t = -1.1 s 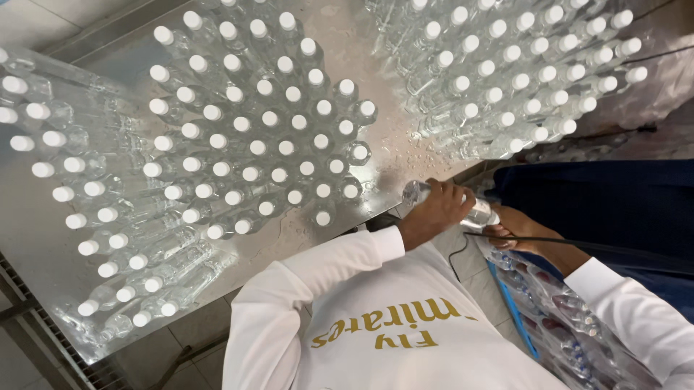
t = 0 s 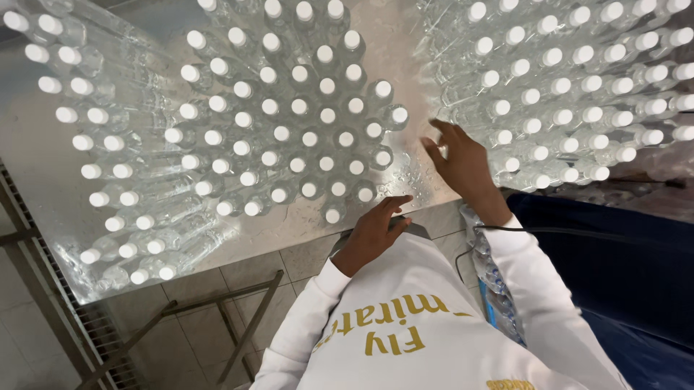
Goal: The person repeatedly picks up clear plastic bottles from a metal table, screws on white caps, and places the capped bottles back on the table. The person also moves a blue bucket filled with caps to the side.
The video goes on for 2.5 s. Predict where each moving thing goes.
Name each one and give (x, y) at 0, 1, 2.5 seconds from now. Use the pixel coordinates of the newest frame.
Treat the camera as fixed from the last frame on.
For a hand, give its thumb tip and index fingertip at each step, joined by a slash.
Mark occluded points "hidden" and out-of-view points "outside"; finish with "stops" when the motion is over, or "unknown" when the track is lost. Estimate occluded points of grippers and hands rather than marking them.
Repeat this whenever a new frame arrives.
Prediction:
clear plastic bottle with white cap: (363, 193) (343, 171) (338, 197)
left hand: (408, 221)/(411, 200) (345, 178)/(347, 167) (344, 247)/(321, 192)
right hand: (424, 143)/(433, 124) (387, 124)/(370, 108) (363, 218)/(345, 186)

